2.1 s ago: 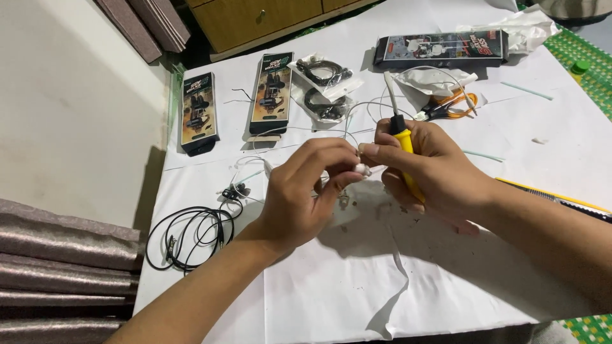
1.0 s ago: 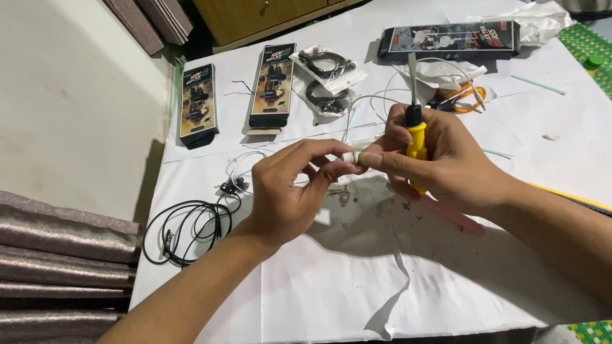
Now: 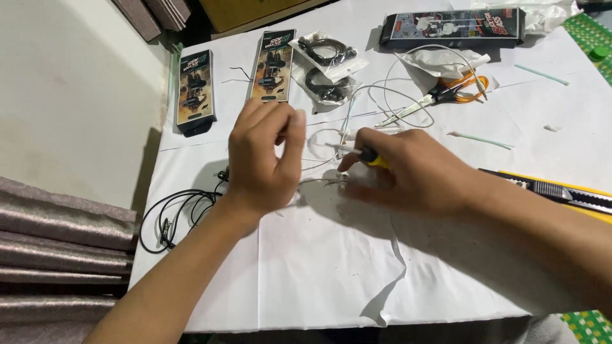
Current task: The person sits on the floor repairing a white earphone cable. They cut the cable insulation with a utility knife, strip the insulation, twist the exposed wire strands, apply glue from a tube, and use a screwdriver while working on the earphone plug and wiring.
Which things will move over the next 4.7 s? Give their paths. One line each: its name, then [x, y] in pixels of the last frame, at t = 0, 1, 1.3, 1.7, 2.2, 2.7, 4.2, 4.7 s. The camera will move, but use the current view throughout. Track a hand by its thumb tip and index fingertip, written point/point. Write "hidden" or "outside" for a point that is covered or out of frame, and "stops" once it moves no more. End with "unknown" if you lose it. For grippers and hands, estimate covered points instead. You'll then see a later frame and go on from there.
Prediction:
white wired earphones: [342, 176] [360, 163] [354, 155] [345, 145] [353, 149] [341, 139] stops
yellow-handled screwdriver: [377, 160] [411, 127] [411, 129] [471, 94] [422, 144] [413, 139] stops
left hand: [299, 116]/[298, 143] [366, 174]/[366, 155] [368, 175]/[363, 157] [356, 158]/[349, 131] [350, 156]/[353, 134] [351, 151]/[349, 118] [344, 150]/[340, 130] [340, 149]/[341, 122]
right hand: [356, 193]/[362, 168] [368, 155]/[395, 140] [369, 151]/[401, 141] [412, 102]/[419, 148] [383, 151]/[410, 164] [377, 144]/[389, 147] [376, 142]/[386, 135] [375, 141]/[385, 135]

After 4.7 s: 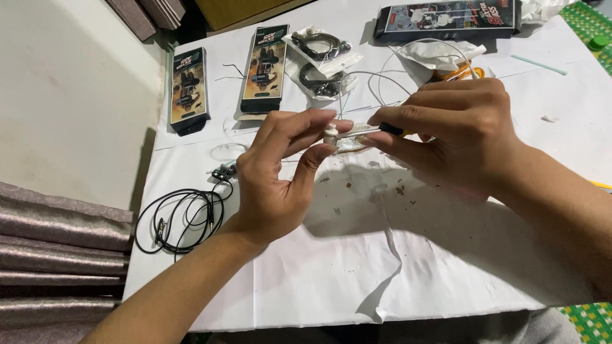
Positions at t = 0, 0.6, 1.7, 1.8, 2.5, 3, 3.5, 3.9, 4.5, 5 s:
white wired earphones: [330, 136] [328, 135] [344, 142] [352, 148] [352, 150] [336, 143] [337, 137] [336, 136] [337, 134] [347, 136]
yellow-handled screwdriver: [409, 131] [394, 132] [398, 138] [399, 141] [403, 141] [419, 128] [409, 137] [405, 142] [408, 134] [419, 130]
left hand: [331, 143]/[331, 116] [331, 142]/[333, 120] [353, 155]/[351, 130] [360, 161]/[359, 137] [362, 166]/[356, 141] [347, 152]/[344, 129] [343, 146]/[345, 121] [340, 145]/[342, 119] [343, 148]/[345, 116] [343, 149]/[356, 123]
right hand: [367, 135]/[377, 128] [365, 137]/[369, 124] [364, 155]/[352, 149] [365, 160]/[364, 167] [363, 159]/[362, 168] [385, 127]/[388, 146] [373, 142]/[374, 138] [369, 144]/[367, 138] [372, 140]/[371, 133] [378, 132]/[376, 131]

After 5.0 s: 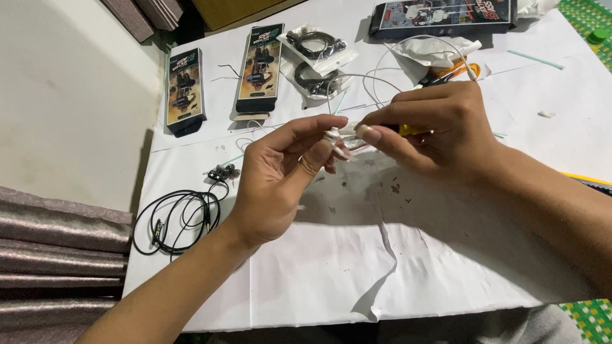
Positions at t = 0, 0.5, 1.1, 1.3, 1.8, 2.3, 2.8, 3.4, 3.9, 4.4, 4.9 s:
white wired earphones: [334, 137] [327, 136] [327, 135] [318, 130] [341, 149] [341, 152] [348, 163] [343, 150] [340, 149] [343, 163] [370, 215]
yellow-handled screwdriver: [406, 129] [408, 128] [408, 125] [409, 120] [390, 147] [400, 150] [390, 146] [387, 151] [387, 144] [495, 123] [540, 160]
yellow and black utility knife: [588, 183] [588, 183] [588, 183] [588, 183] [588, 183] [588, 183] [588, 183] [588, 183] [588, 183] [588, 183] [573, 213]
left hand: [330, 151]/[343, 124] [322, 149]/[341, 120] [322, 139]/[337, 127] [317, 133]/[326, 123] [338, 157]/[338, 150] [343, 160]/[335, 160] [349, 175]/[344, 169] [343, 160]/[340, 177] [345, 157]/[339, 166] [341, 174]/[349, 157] [371, 216]/[353, 221]
right hand: [366, 132]/[364, 131] [366, 135]/[369, 133] [365, 128]/[370, 127] [368, 125]/[370, 123] [359, 166]/[350, 139] [366, 158]/[346, 120] [353, 154]/[366, 182] [348, 152]/[362, 180] [348, 144]/[362, 169] [459, 123]/[444, 104] [525, 205]/[538, 162]

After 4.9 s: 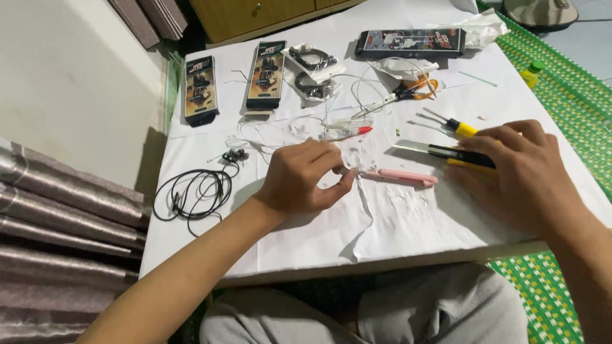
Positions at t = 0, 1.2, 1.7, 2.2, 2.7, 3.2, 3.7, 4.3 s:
white wired earphones: [350, 167] [301, 189] stops
yellow and black utility knife: [471, 160] [349, 222] [348, 234] [341, 242] [325, 248] stops
left hand: [351, 169]/[338, 172] [302, 199]/[304, 186] [304, 198]/[302, 186] [306, 198]/[305, 188] [292, 194]/[296, 188] [295, 197]/[298, 187] [298, 192]/[299, 191] [293, 192]/[299, 196]
right hand: [455, 172]/[462, 142] [357, 227]/[349, 223] [350, 252]/[344, 263] [341, 260]/[337, 250] [323, 262]/[327, 240] [319, 263]/[323, 241] [321, 263]/[326, 235] [327, 280]/[326, 235]

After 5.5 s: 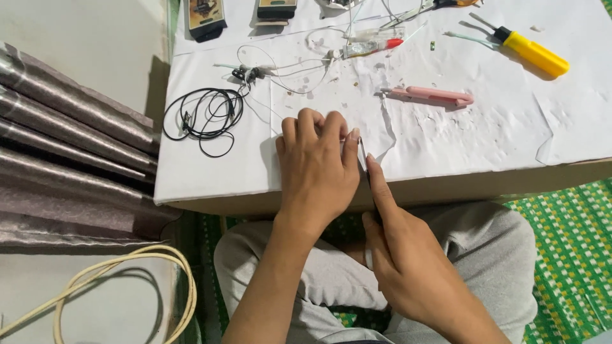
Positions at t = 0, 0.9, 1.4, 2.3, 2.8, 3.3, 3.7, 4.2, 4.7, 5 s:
white wired earphones: [352, 138] [336, 137] [336, 138] [339, 148] stops
yellow and black utility knife: [373, 191] [375, 189] [370, 190] [375, 191] [375, 194] [370, 192] [361, 193] [360, 191] [358, 190] [360, 195]
left hand: [356, 134]/[343, 140] [337, 144]/[333, 135] [338, 145]/[332, 138] [343, 159]/[338, 143] [334, 156]/[334, 141] [332, 157]/[333, 139] [330, 158]/[331, 138] [331, 157]/[331, 141] [331, 156]/[332, 145] [328, 150]/[330, 141]
right hand: [371, 228]/[371, 157] [367, 210]/[369, 155] [364, 212]/[360, 155] [370, 209]/[360, 152] [369, 212]/[361, 153] [365, 213]/[356, 156] [357, 220]/[353, 160] [353, 215]/[351, 156] [353, 211]/[346, 154] [355, 211]/[344, 156]

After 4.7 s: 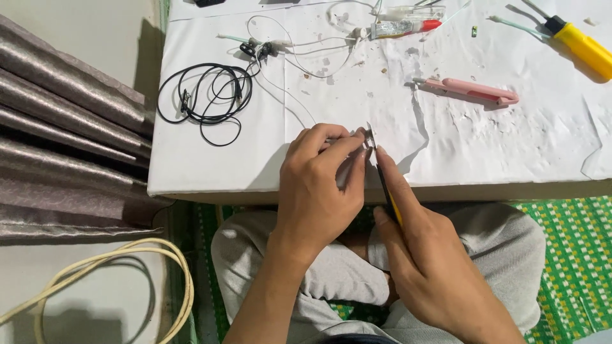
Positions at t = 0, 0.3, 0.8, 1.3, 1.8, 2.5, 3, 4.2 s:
yellow and black utility knife: [390, 199] [392, 205] [394, 193] [401, 197] [401, 189] [396, 180] [392, 178] [397, 166]
left hand: [361, 155]/[363, 142] [357, 147]/[362, 136] [363, 148]/[364, 146] [362, 150]/[364, 147] [365, 151]/[364, 146] [365, 147]/[365, 141] [369, 147]/[372, 135] [385, 170]/[369, 151]
right hand: [384, 225]/[378, 152] [386, 225]/[375, 154] [394, 226]/[386, 150] [401, 220]/[377, 149] [405, 219]/[387, 140] [405, 218]/[413, 147] [398, 224]/[406, 152] [416, 206]/[403, 149]

